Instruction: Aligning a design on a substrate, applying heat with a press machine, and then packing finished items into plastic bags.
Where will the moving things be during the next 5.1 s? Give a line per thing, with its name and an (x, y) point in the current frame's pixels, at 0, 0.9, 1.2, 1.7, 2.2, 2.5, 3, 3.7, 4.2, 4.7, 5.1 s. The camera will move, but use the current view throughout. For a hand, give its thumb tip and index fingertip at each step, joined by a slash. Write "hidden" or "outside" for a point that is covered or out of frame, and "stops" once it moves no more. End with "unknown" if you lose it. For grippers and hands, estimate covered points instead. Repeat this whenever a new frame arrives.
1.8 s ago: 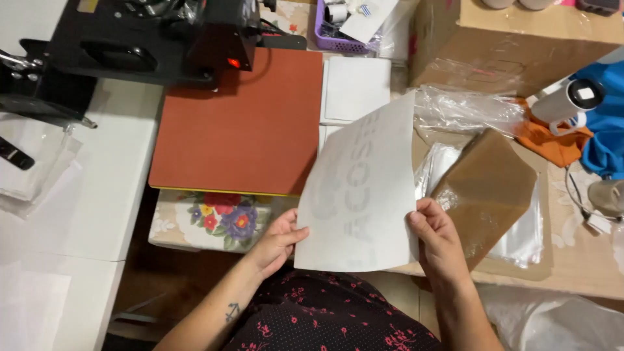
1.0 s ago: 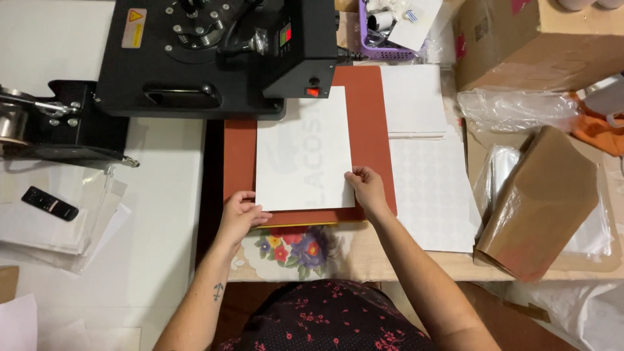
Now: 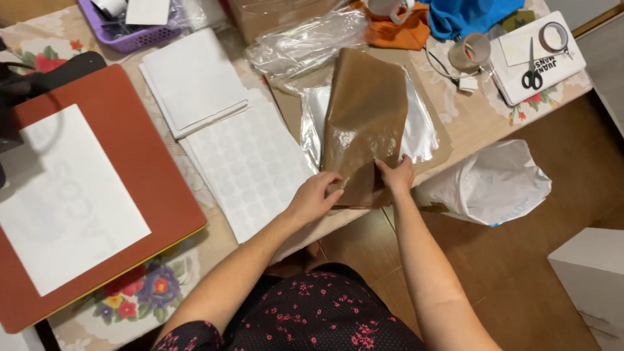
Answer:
brown teflon sheet: (365, 125) (297, 130) (235, 212) (192, 224) (124, 194) (117, 188) (122, 183) (129, 186) (129, 186) (129, 186) hidden
black heat press swing head: outside outside outside outside outside outside outside outside outside (6, 213) (46, 193)
left hand: (342, 193)/(342, 180) (235, 137)/(238, 128) (131, 258)/(133, 243) (62, 295)/(64, 277) outside outside outside outside outside (62, 158)/(76, 148) outside
right hand: (376, 160)/(406, 155) (371, 146)/(398, 133) (299, 182)/(298, 167) (202, 188)/(201, 161) (152, 184)/(160, 165) (170, 174)/(178, 154) (185, 172)/(192, 154) (236, 185)/(249, 168) (217, 190)/(221, 174) (79, 204)/(100, 145) (125, 171)/(118, 116)

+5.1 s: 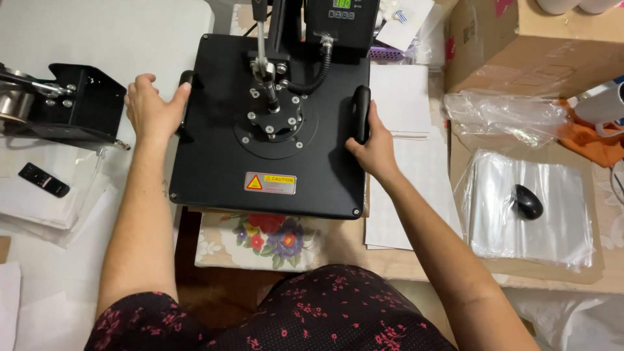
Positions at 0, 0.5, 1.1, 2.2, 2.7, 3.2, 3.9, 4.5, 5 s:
black heat press swing head: (273, 127) (274, 126) (277, 125) (399, 176) stops
left hand: (185, 86)/(151, 79) (201, 107)/(191, 102) (211, 104)/(201, 94) unknown
right hand: (352, 141)/(374, 102) (358, 96)/(385, 63) (222, 64)/(234, 52) unknown

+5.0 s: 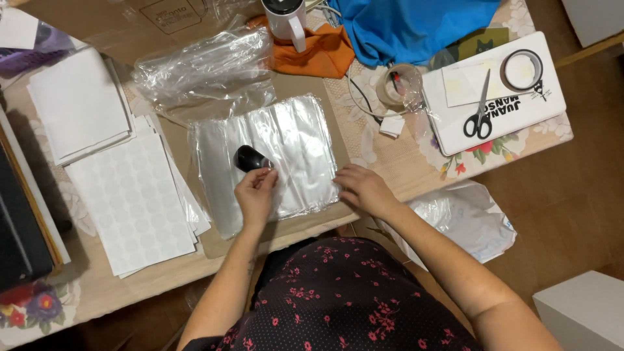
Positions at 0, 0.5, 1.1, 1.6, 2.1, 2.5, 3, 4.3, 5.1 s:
left hand: (275, 173)/(270, 168) (291, 184)/(301, 174) (286, 171)/(287, 168) (262, 172)/(255, 154) (282, 182)/(289, 175) (282, 181)/(283, 177) (260, 173)/(249, 149) (295, 184)/(293, 181) (282, 180)/(276, 154)
right hand: (340, 194)/(333, 180) (327, 190)/(329, 190) (293, 157)/(292, 147) (328, 205)/(320, 199) (301, 182)/(300, 177) (286, 170)/(285, 161) (328, 204)/(322, 196) (316, 185)/(312, 161) (328, 192)/(326, 190)

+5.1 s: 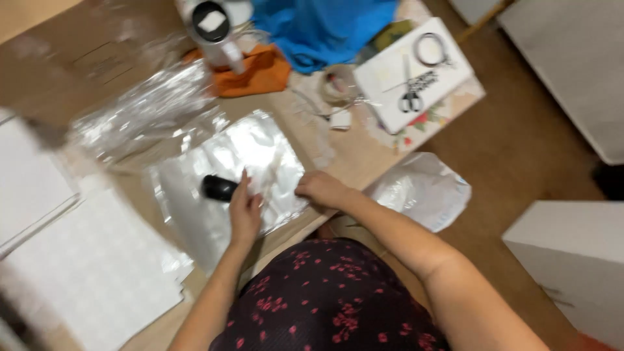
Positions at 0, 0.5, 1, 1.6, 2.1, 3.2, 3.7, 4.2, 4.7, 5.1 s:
stack of clear plastic bags: (232, 185) (279, 146) (271, 152) (232, 187) (228, 191) stops
right hand: (304, 196)/(301, 195) (286, 189)/(286, 187) (291, 189)/(283, 170) (309, 201)/(303, 196) (290, 191)/(288, 189) (290, 196)/(290, 193) (285, 186)/(270, 166) (300, 198)/(288, 180) (283, 188)/(285, 184) (277, 188)/(280, 185)

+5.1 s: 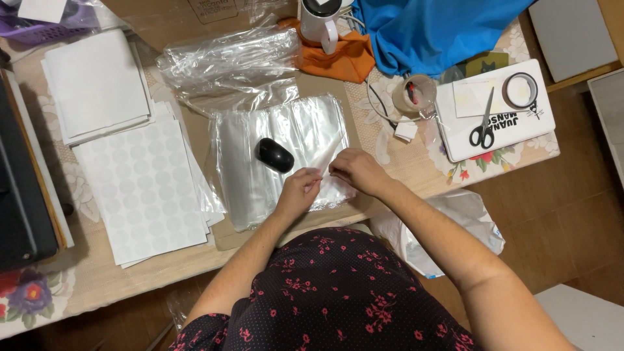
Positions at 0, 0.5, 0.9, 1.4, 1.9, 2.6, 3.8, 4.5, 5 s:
left hand: (321, 182)/(323, 179) (317, 176)/(316, 174) (309, 181)/(324, 173) (330, 183)/(327, 178) (311, 175)/(310, 151) (333, 184)/(334, 182) (322, 178)/(330, 175) (330, 185)/(320, 190) (327, 190)/(321, 188)
right hand: (331, 173)/(334, 171) (339, 188)/(336, 169) (343, 197)/(346, 194) (327, 172)/(324, 169) (346, 199)/(341, 192) (335, 178)/(333, 177) (346, 190)/(346, 191) (323, 172)/(324, 175) (338, 182)/(333, 161)

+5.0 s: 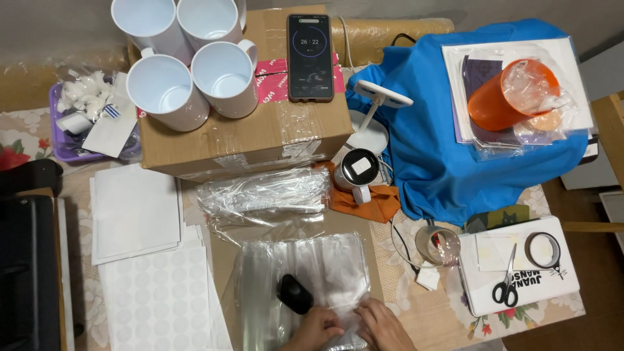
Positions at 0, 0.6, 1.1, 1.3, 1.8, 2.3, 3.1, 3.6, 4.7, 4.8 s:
stack of clear plastic bags: (302, 291) (307, 289) (311, 307) (310, 305) (307, 303) (308, 307) (312, 319) (310, 319) (308, 305) (307, 304)
left hand: (345, 334)/(338, 331) (345, 327)/(340, 327) (343, 330)/(353, 322) (346, 327)/(351, 321) (345, 326)/(341, 320) (340, 324)/(339, 316) (355, 347)/(352, 329) (342, 336)/(338, 332) (343, 329)/(338, 321) (343, 330)/(335, 312)
right hand: (358, 332)/(355, 310) (370, 328)/(363, 312) (364, 323)/(364, 319) (354, 319)/(361, 315) (361, 325)/(360, 323) (368, 335)/(365, 332) (370, 347)/(356, 331) (370, 341)/(359, 326) (367, 346)/(360, 335) (367, 343)/(363, 334)

